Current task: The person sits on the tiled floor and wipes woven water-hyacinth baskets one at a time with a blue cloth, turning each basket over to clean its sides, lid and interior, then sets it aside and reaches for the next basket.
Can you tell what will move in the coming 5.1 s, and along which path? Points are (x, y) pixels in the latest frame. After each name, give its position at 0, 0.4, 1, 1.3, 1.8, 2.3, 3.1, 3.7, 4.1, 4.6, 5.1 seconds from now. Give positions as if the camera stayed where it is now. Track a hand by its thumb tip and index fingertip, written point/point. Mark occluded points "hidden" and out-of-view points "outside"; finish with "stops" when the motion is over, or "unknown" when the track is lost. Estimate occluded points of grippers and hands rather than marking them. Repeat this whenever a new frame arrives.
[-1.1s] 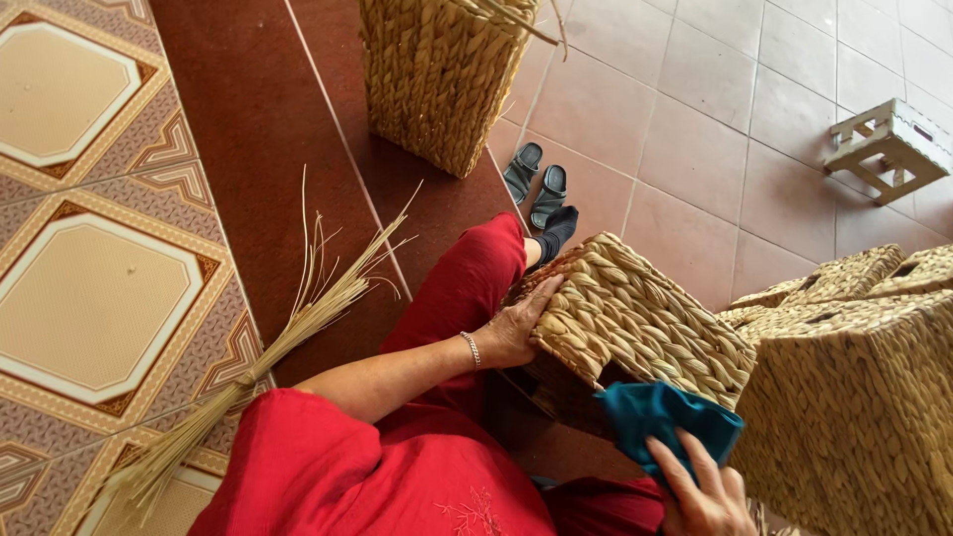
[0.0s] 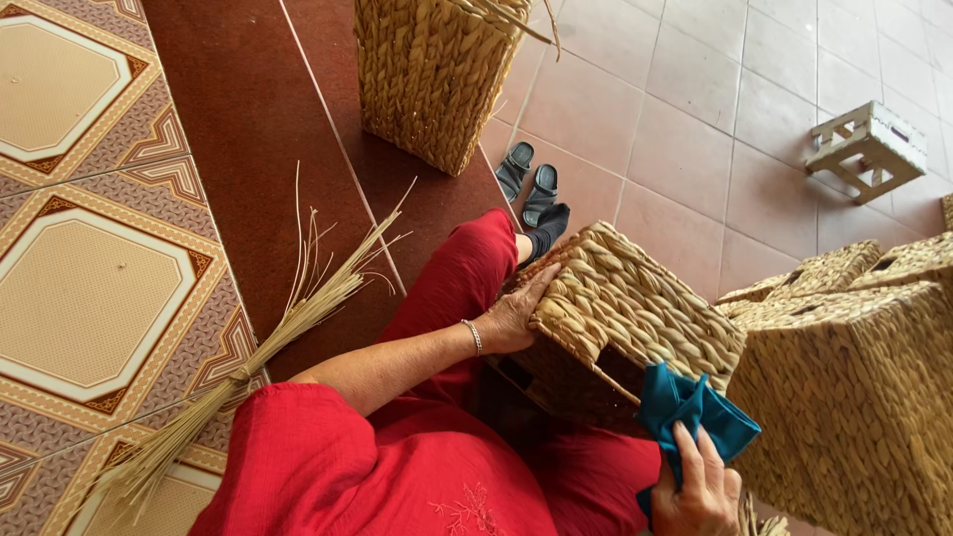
woven rectangular basket with handle slots: (618, 325) (613, 346) (587, 362) (610, 365) (564, 322) (519, 282) (579, 341) (593, 338) (589, 323) (597, 337) (587, 332)
blue cloth: (692, 421) (581, 374) outside (709, 469) (553, 447) (554, 408) (688, 383) (525, 287) (675, 364) (527, 288) (668, 351)
left hand: (544, 321)/(553, 258) (519, 338)/(528, 280) (505, 361)/(514, 281) (514, 370)/(521, 287) (500, 257)/(505, 225) (442, 190)/(451, 179) (476, 275)/(490, 285) (494, 276)/(482, 249) (503, 275)/(491, 252) (489, 271)/(486, 253) (494, 273)/(487, 257)
right hand: (666, 453)/(675, 423) (559, 421)/(563, 387) outside (724, 504)/(717, 471) (595, 403)/(602, 389) (581, 367)/(560, 369) (686, 371)/(710, 370) (491, 312)/(513, 285) (665, 352)/(689, 345) (501, 311)/(517, 285) (650, 338)/(673, 333)

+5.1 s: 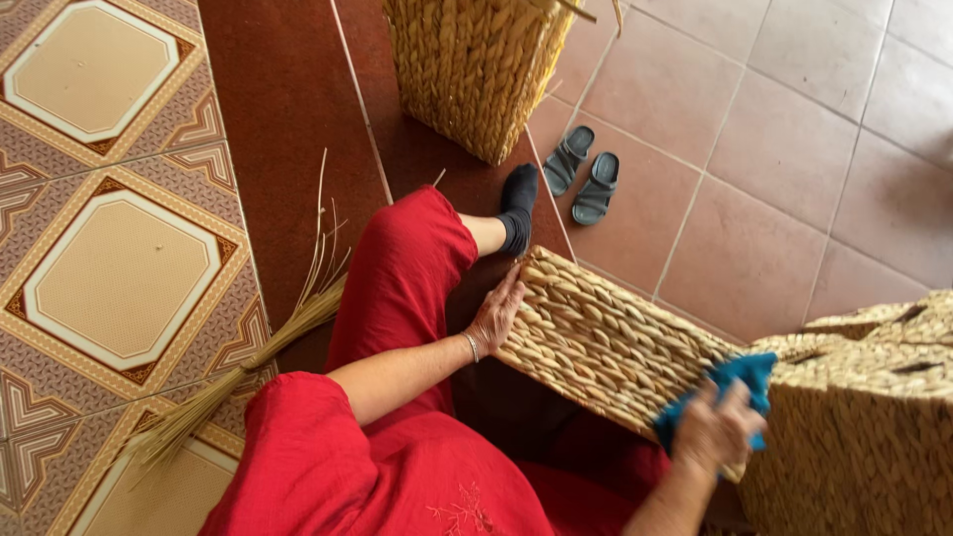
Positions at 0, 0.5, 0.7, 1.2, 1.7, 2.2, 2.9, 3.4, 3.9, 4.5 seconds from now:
woven rectangular basket with handle slots: (622, 362) (631, 368) (621, 356) (608, 382) (591, 382) (580, 384) (592, 376) (585, 378) (582, 388) (577, 389)
blue cloth: (722, 395) (627, 344) (733, 418) (533, 348) (688, 429) (654, 433) (697, 500) (696, 500) (697, 491) (629, 421)
left hand: (521, 284)/(520, 262) (524, 287)/(517, 265) (527, 292)/(518, 267) (496, 320)/(497, 288) (488, 313)/(490, 289) (484, 313)/(483, 282) (629, 399)/(657, 384) (624, 398)/(650, 383) (514, 309)/(519, 272) (491, 301)/(490, 267)
right hand: (701, 376)/(733, 374) (610, 352)/(635, 334) (728, 400)/(760, 398) (515, 372)/(532, 343) (690, 419)/(718, 425) (642, 437)/(678, 437) (716, 503)/(716, 501) (715, 505)/(716, 503) (698, 480)/(733, 493) (621, 435)/(657, 430)

